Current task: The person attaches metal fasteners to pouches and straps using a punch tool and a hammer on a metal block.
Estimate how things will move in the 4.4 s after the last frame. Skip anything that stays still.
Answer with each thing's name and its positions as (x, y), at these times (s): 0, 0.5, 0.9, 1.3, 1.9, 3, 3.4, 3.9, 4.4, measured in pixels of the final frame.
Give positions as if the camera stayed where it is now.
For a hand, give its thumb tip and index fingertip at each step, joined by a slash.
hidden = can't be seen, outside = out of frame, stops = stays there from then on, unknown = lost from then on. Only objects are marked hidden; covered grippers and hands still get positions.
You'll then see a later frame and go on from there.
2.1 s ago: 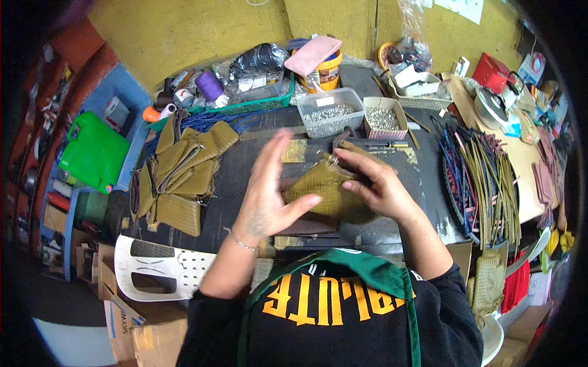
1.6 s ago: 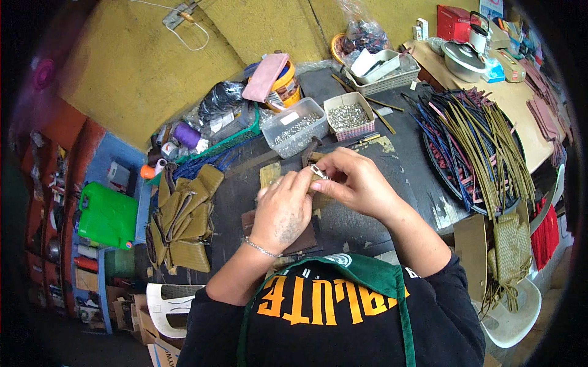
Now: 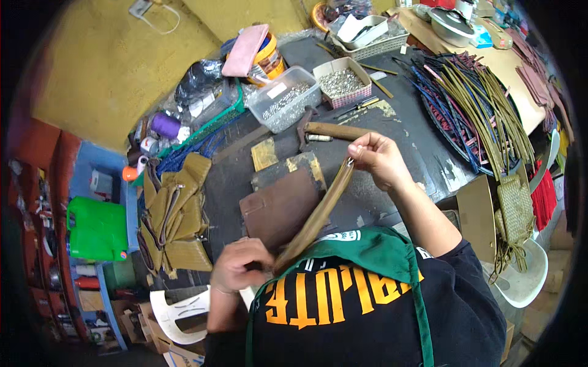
olive woven zip pouch: (317, 218) (317, 220) (315, 226) (319, 225) hidden (324, 230) (324, 229) (329, 220) (333, 220)
olive leather strap: hidden hidden hidden hidden hidden (391, 144) (415, 140) (421, 139) (407, 120)
left hand: (272, 279)/(271, 259) (343, 189)/(344, 172) (345, 190)/(352, 191) (362, 198)/(362, 202) (358, 204)/(360, 203) (354, 191)/(360, 190) (352, 193)/(356, 191) (349, 190)/(353, 189) (368, 191)/(371, 179)
right hand: (349, 147)/(355, 147) (343, 164)/(346, 160) (434, 111)/(439, 106) (454, 138)/(462, 134) (481, 142)/(487, 142) (409, 116)/(395, 116) (460, 97)/(448, 96) (477, 98)/(465, 96) (391, 169)/(384, 139)

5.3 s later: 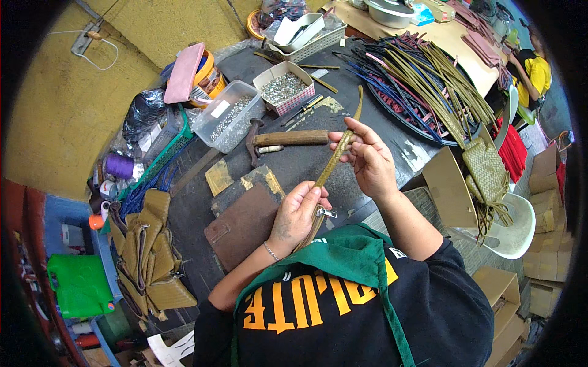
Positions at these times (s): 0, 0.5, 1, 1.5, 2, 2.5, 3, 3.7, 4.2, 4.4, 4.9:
olive woven zip pouch: (311, 231) (312, 231) (312, 234) (314, 232) (319, 231) (322, 233) stops
olive leather strap: (342, 147) (349, 135) (371, 140) (379, 142) (393, 142) (398, 139) (395, 142) stops
left hand: (316, 188)/(325, 196) (318, 189)/(326, 195) (326, 199)/(329, 211) (327, 201)/(331, 213) (328, 203)/(333, 189) (326, 215)/(341, 201) (327, 215)/(343, 201) (331, 218)/(345, 207) (330, 218)/(343, 205) stops
right hand: (357, 144)/(346, 119) (354, 137)/(351, 116) (391, 110)/(407, 94) (394, 120)/(410, 105) (414, 116)/(414, 103) (417, 115)/(414, 100) (421, 114)/(417, 99) stops

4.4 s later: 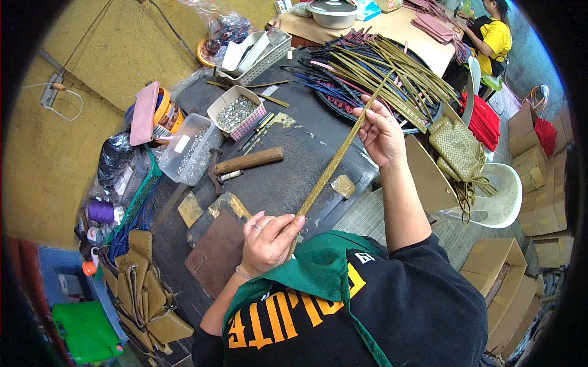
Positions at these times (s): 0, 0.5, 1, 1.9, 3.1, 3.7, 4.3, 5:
olive woven zip pouch: (291, 250) (289, 249) (282, 253) (286, 256) (273, 262) (255, 283) (236, 291) (238, 285)
olive leather strap: (345, 147) (344, 148) (338, 149) (340, 153) (306, 173) (278, 163) (203, 187) (208, 187)
left hand: (294, 232)/(302, 219) (293, 228)/(298, 216) (289, 218)/(292, 215) (292, 222)/(293, 219) (284, 223)/(289, 219) (260, 228)/(259, 225) (218, 229)/(222, 230) (230, 222)/(232, 222)
right hand: (369, 110)/(365, 98) (371, 111)/(365, 98) (366, 108)/(364, 107) (368, 109)/(364, 109) (297, 195)/(295, 183) (261, 213)/(255, 194) (236, 120)/(241, 116) (252, 108)/(255, 104)

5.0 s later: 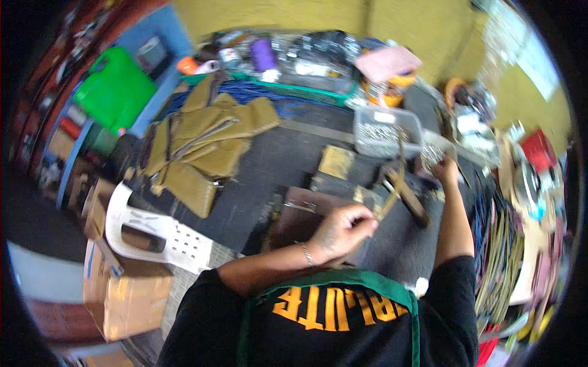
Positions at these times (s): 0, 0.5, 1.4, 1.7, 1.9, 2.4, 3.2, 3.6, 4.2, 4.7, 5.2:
olive woven zip pouch: (319, 263) (326, 262) (326, 272) (326, 275) (326, 277) hidden hidden hidden hidden hidden hidden
olive leather strap: (395, 188) (389, 184) (407, 205) (416, 215) (408, 211) (409, 230) (436, 275) (420, 295) (416, 296) (425, 286) (416, 297)
left hand: (375, 225)/(373, 225) (364, 224)/(362, 223) (367, 245)/(367, 237) (369, 253)/(367, 242) (370, 250)/(362, 248) (371, 276)/(366, 274) (362, 264)/(366, 257) (356, 266)/(361, 260) (358, 266)/(362, 257) (364, 267)/(367, 257) (361, 273)/(365, 266)
right hand: (435, 163)/(439, 163) (428, 189)/(426, 184) (374, 244)/(378, 239) (377, 243)/(385, 239) (381, 243)/(380, 231) (429, 182)/(432, 174) (386, 253)/(392, 249) (377, 269)/(381, 265) (373, 274)/(381, 268) (374, 266)/(388, 266) (372, 277)/(387, 278)

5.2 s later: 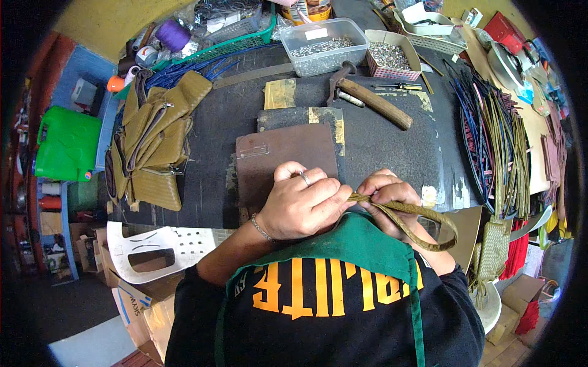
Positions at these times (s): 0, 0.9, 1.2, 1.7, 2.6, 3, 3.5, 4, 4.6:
olive leather strap: (423, 213) (395, 153) (386, 137) (400, 158) (408, 225) (403, 228) (411, 211) (409, 141) (404, 128)
left hand: (345, 202)/(345, 193) (315, 186)/(315, 172) (315, 176)/(315, 161) (324, 177)/(326, 161) (338, 202)/(337, 196) (336, 205)/(336, 199) (334, 199)/(336, 193) (338, 196)/(325, 139) (350, 188)/(347, 149)
right hand: (360, 203)/(376, 199) (333, 54)/(336, 53) (325, 62)/(328, 59) (319, 49)/(313, 49) (358, 202)/(352, 193) (359, 208)/(349, 199) (353, 216)/(345, 197) (339, 176)/(340, 166) (344, 174)/(342, 159)

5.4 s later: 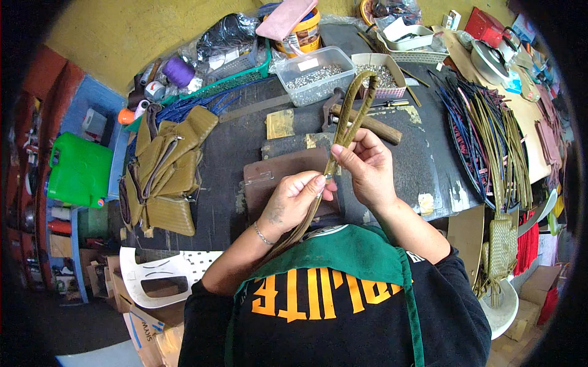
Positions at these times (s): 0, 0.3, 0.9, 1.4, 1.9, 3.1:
olive woven zip pouch: (299, 229) (298, 213) (294, 215) (217, 148) (235, 112) (235, 112)
olive leather strap: (349, 115) (286, 89) (279, 95) (179, 50) (215, 97) (215, 97)
olive woven zip pouch: hidden hidden hidden hidden (164, 151) (329, 153)
left hand: (322, 177)/(334, 185) (309, 152)/(326, 149) (288, 144)/(307, 141) (182, 81)/(195, 80) (197, 127)/(180, 126) (302, 208)/(313, 182)
right hand: (338, 149)/(340, 138) (330, 170)/(327, 141) (317, 181)/(312, 159) (365, 183)/(360, 173) (361, 195)/(362, 183) (357, 139)/(343, 123)

